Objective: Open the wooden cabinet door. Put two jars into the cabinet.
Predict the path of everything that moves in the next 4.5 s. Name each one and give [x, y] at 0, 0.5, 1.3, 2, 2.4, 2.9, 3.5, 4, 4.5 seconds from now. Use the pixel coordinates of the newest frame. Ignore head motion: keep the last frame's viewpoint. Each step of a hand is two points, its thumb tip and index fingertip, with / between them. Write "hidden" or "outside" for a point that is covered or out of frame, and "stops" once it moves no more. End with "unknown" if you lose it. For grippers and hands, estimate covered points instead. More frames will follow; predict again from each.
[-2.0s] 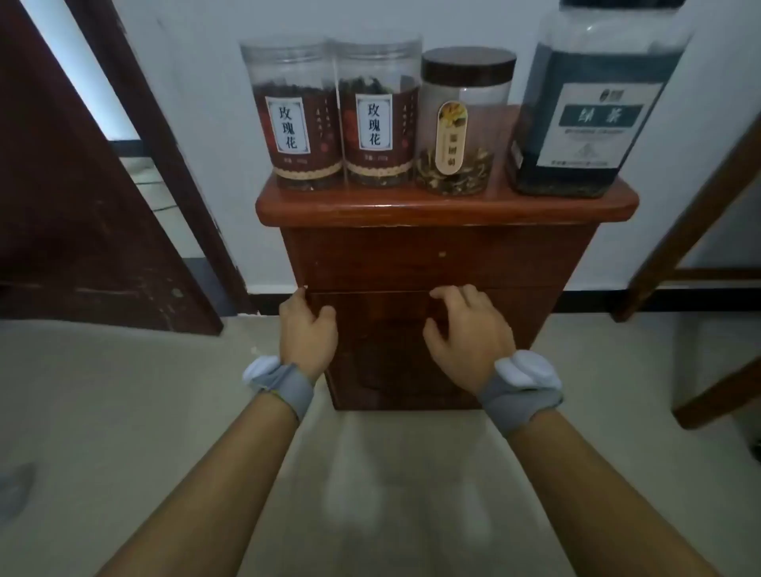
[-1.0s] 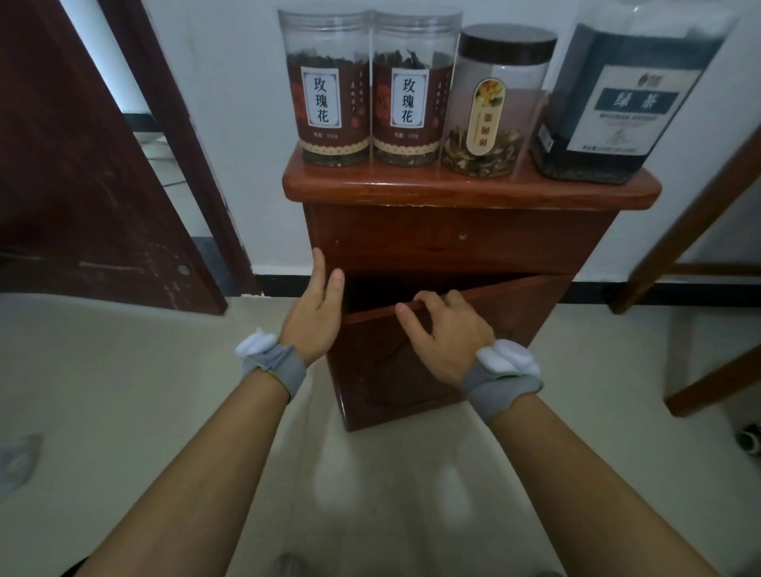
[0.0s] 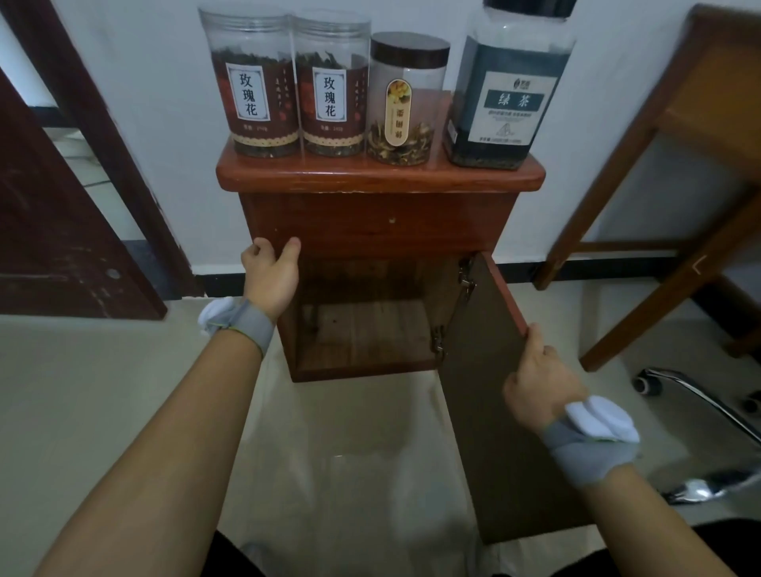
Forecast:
wooden cabinet door: [503, 407] [503, 424] [502, 376] stops
rose tea jar with red label: [254, 83] [254, 83] [254, 83] [256, 84] [259, 99] [304, 300] [329, 347] [326, 340] [324, 336]
brown-lidded jar with yellow label: [404, 100] [404, 100] [404, 100] [397, 101] [402, 117] [412, 263] [381, 343] [368, 339] [363, 335]
left hand: [291, 233]/[259, 236] [270, 220]/[251, 209] [253, 172]/[200, 159] [272, 47]/[229, 8] [282, 59]/[233, 26] [325, 284]/[292, 233] [341, 346]/[330, 316] [331, 348]/[324, 327] [327, 366]/[328, 336]
right hand: [510, 372]/[536, 321] [458, 315]/[493, 268] [436, 285]/[466, 247] [379, 71]/[416, 30] [382, 97]/[421, 55] [398, 262]/[432, 215] [372, 343]/[385, 308] [360, 345]/[367, 317] [371, 356]/[366, 328]

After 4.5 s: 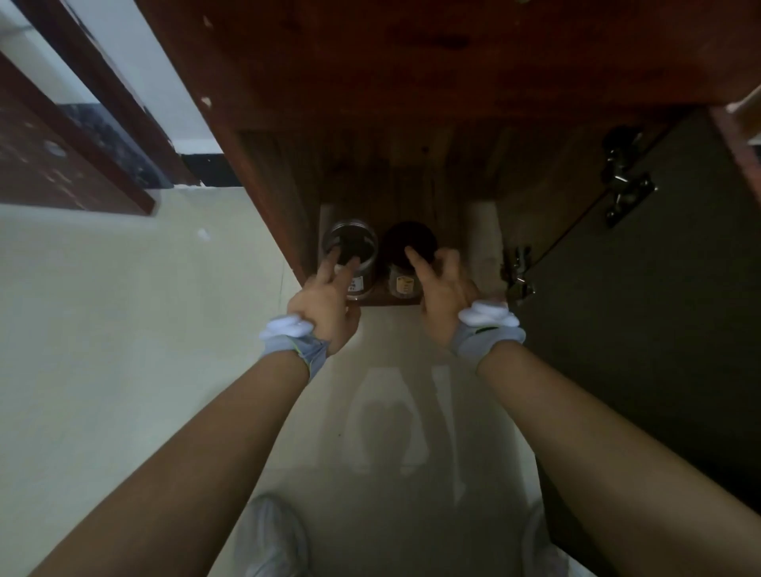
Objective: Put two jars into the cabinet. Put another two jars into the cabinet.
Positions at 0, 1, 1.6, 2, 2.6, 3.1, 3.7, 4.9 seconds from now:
rose tea jar with red label: [351, 258] [336, 226] stops
rose tea jar with red label: outside outside outside outside outside outside hidden [416, 270]
brown-lidded jar with yellow label: [409, 258] [387, 225] stops
left hand: [354, 303]/[356, 258] [332, 279]/[336, 222] [313, 188]/[303, 210] unknown
right hand: [419, 292]/[413, 248] [400, 276]/[384, 223] [453, 176]/[469, 213] unknown

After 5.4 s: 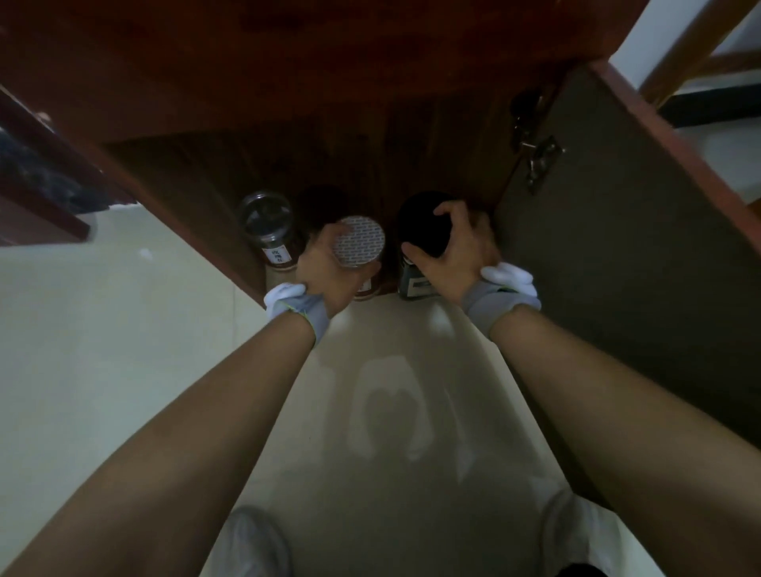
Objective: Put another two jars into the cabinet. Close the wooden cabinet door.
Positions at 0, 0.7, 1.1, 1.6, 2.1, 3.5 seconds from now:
wooden cabinet door: [636, 280] [636, 280] [636, 280] [636, 280] [636, 280] [444, 368]
rose tea jar with red label: [359, 256] [373, 247] [377, 204] [375, 187] stops
large green tea jar with black lid: [427, 247] [434, 234] [433, 193] [430, 177] stops
left hand: [384, 268]/[352, 233] [367, 290]/[373, 239] [367, 247]/[378, 198] [364, 221]/[368, 174] [380, 195]/[377, 213] outside
right hand: [405, 245]/[436, 214] [436, 283]/[433, 222] [434, 244]/[428, 174] [426, 221]/[428, 155] [438, 212]/[441, 187] [514, 354]/[480, 295]

